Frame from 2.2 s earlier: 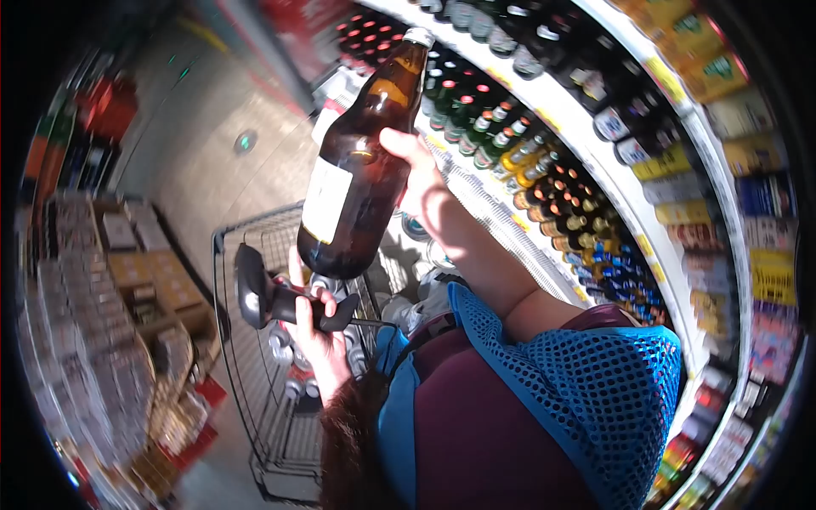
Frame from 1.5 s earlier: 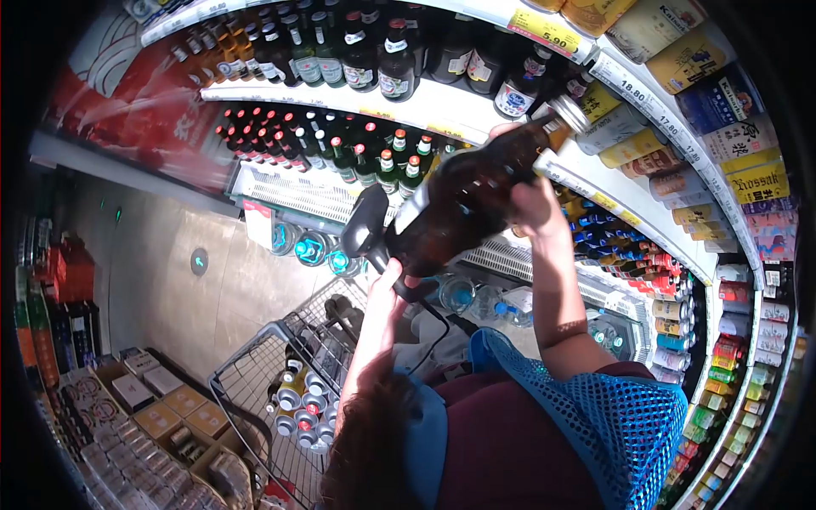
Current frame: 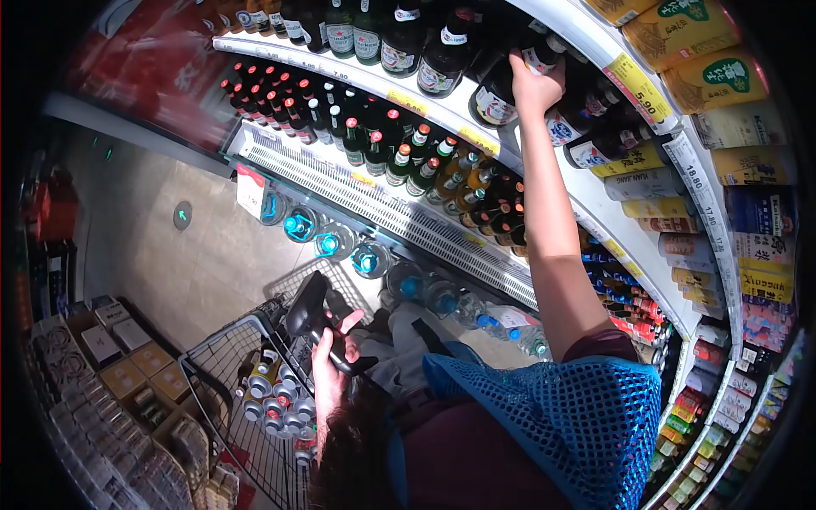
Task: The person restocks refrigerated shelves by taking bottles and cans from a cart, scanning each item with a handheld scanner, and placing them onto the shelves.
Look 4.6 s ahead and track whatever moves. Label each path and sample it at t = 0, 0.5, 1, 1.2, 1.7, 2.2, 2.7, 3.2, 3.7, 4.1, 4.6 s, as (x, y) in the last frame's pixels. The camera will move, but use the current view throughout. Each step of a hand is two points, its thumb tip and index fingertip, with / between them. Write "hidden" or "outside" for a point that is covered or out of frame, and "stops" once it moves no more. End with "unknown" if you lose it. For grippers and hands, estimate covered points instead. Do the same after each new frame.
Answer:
black handheld barcode scanner: (311, 312) (310, 316) (306, 322) (299, 322) (301, 318) (302, 329) (291, 355) (241, 500) outside (276, 503) (273, 493)
large brown beer bottle: (507, 87) (495, 83) (483, 79) (481, 79) (484, 82) stops
large brown beer bottle: hidden hidden hidden hidden hidden hidden hidden (234, 445) (246, 410) (239, 403) (222, 417)
left hand: (321, 328)/(331, 314) (321, 334)/(328, 319) (318, 340)/(325, 325) (311, 339)/(321, 325) (314, 336)/(321, 320) (313, 346)/(321, 330) (305, 371)/(309, 354) (254, 508)/(246, 488) outside/(276, 504) (283, 507)/(281, 495) (280, 496)/(277, 484)
right hand: (512, 49)/(545, 48) (503, 39)/(535, 47) (491, 34)/(525, 41) (492, 34)/(526, 42) (495, 36)/(531, 44) (495, 36)/(532, 41) (488, 39)/(516, 49) (334, 200)/(354, 189) (273, 375)/(254, 381) (241, 384)/(239, 375) (215, 379)/(219, 376)

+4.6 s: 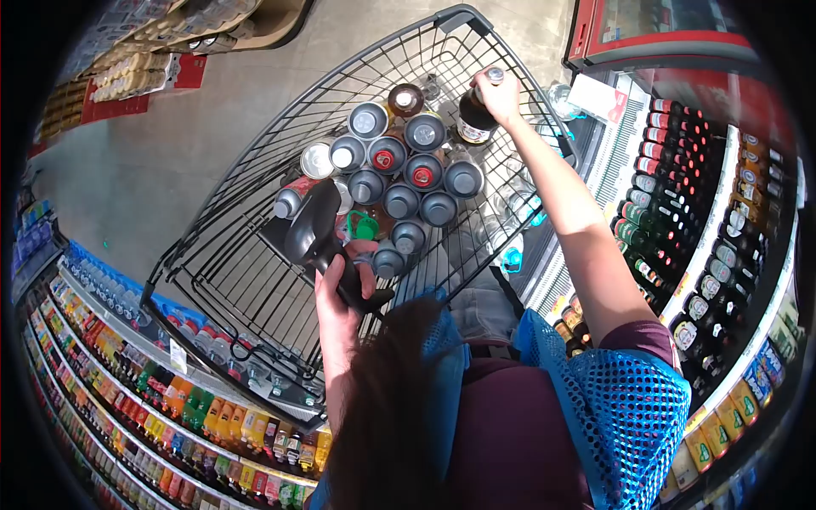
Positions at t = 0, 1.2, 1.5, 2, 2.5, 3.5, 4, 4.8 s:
black handheld barcode scanner: (316, 232) (586, 303) (579, 305) (574, 402) (638, 405) (642, 329) (664, 326) (672, 323)
large brown beer bottle: (478, 113) (679, 506) (693, 454) (723, 423) (722, 432) (692, 416) (685, 400) (685, 383)
left hand: (333, 257)/(342, 234) (580, 389)/(603, 300) (596, 371)/(604, 320) (551, 436)/(563, 408) (600, 442)/(630, 399) (620, 364)/(630, 327) (649, 355)/(647, 331) (659, 351)/(652, 331)

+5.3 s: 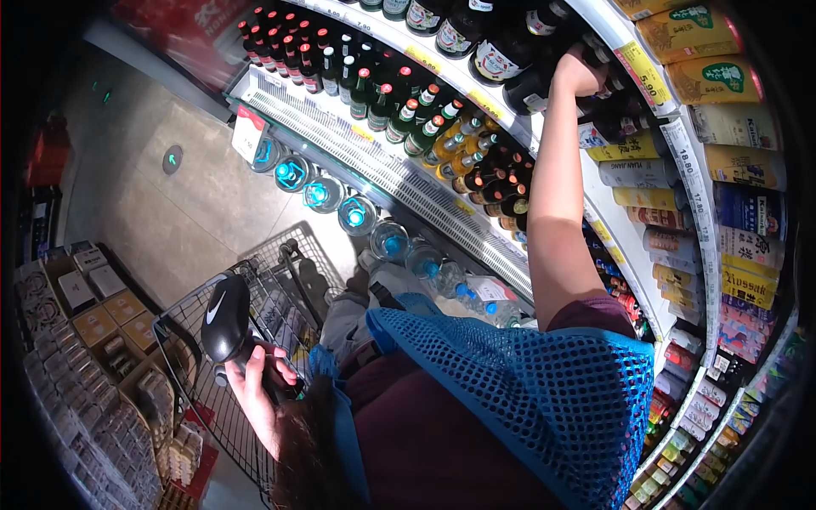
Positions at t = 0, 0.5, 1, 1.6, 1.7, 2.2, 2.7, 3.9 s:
black handheld barcode scanner: (228, 324) (227, 331) (232, 333) (237, 340) (237, 344) (222, 375) (247, 487) (273, 474)
left hand: (254, 347)/(252, 341) (253, 353)/(254, 348) (258, 357)/(259, 352) (262, 361)/(264, 356) (263, 364)/(265, 360) (245, 389)/(241, 378) (254, 485)/(257, 479) (277, 471)/(280, 466)
right hand: (582, 43)/(594, 53) (569, 46)/(586, 42) (578, 45)/(596, 56) (581, 46)/(594, 61) (579, 45)/(595, 62) (458, 139)/(471, 143) (219, 359)/(217, 353) (186, 351)/(184, 339)

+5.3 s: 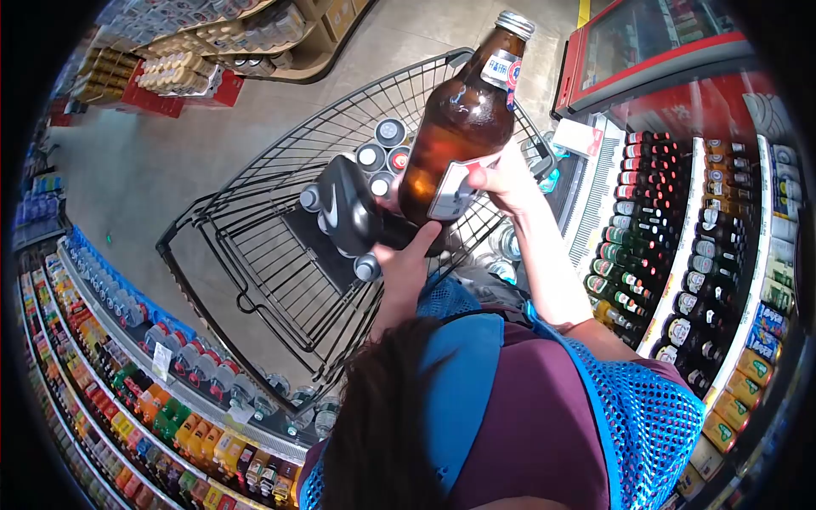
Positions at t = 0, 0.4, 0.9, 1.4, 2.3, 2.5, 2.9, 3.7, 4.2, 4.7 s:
black handheld barcode scanner: (351, 210) (376, 237) (532, 251) (634, 291) (659, 297) (655, 286) (660, 292) stops
brown beer bottle with blue and white label: (462, 134) (476, 137) (591, 144) (690, 267) (664, 402) (667, 398) (666, 392) (658, 405) stops
left hand: (439, 224)/(392, 182) (450, 241)/(404, 194) (537, 315)/(530, 311) (617, 336)/(614, 334) (650, 316)/(637, 319) (647, 307)/(634, 303) (654, 312)/(637, 314) stops
right hand: (466, 175)/(456, 103) (528, 118)/(445, 97) (626, 162)/(552, 92) (686, 272)/(680, 219) (664, 385)/(658, 412) (667, 382)/(662, 409) (666, 377)/(661, 402) (658, 391)/(652, 417) (658, 386)/(652, 413) (661, 384)/(657, 410)

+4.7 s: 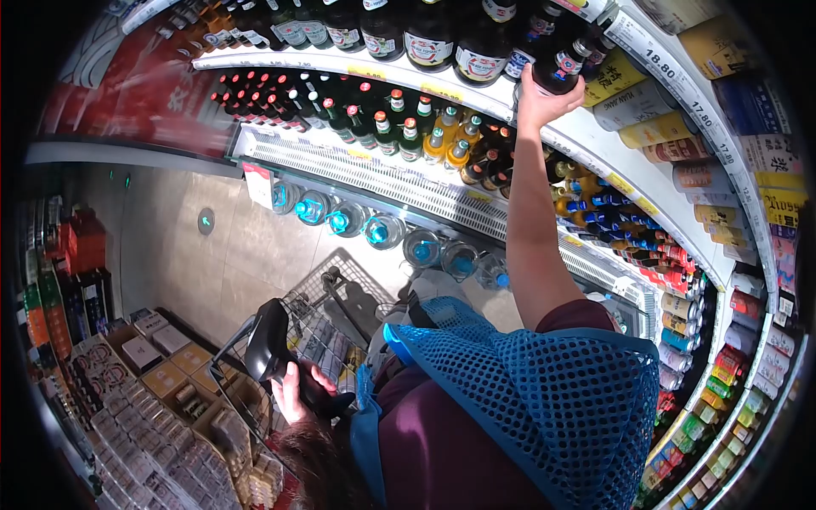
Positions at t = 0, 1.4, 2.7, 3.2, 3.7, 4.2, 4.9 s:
black handheld barcode scanner: (269, 343) (266, 379) outside (368, 494) (355, 481) (359, 476) outside
tall yellow beer can: hidden hidden (279, 396) (287, 366) (280, 375) (269, 375) outside
left hand: (288, 364)/(302, 365) (280, 395)/(299, 390) outside/(368, 507) (369, 491)/(375, 487) (355, 480)/(363, 477) (360, 475)/(368, 472) outside/(351, 509)
right hand: (527, 69)/(580, 77) (518, 152)/(542, 153) (280, 385)/(265, 380) (296, 350)/(276, 363) (291, 367)/(274, 376) (278, 372)/(264, 372) (253, 497)/(253, 507)

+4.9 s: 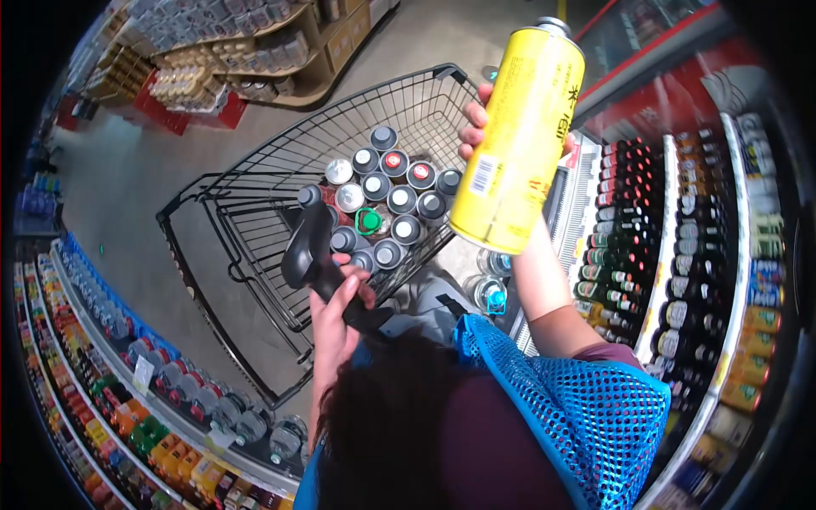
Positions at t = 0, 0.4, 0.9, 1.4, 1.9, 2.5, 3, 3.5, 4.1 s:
black handheld barcode scanner: (310, 251) (363, 344) (530, 428) (606, 418) (614, 386) (609, 366) (613, 357) (614, 351) (610, 348)
tall yellow beer can: (518, 140) (529, 336) (610, 371) (644, 411) (640, 432) (654, 426) (654, 421) (647, 414) (650, 413)
left hand: (354, 277)/(344, 259) (396, 396)/(402, 365) (487, 466)/(493, 455) (578, 447)/(581, 438) (597, 412)/(597, 398) (596, 390)/(590, 383) (600, 381)/(595, 371) (601, 374)/(593, 369) (598, 369)/(587, 368)
right hand: (576, 146)/(482, 89) (584, 298)/(508, 255) (635, 358)/(598, 318) (654, 404)/(650, 374) (637, 423)/(642, 426) (654, 413)/(649, 437) (654, 406)/(651, 429) (630, 398)/(630, 415) (638, 395)/(635, 419)

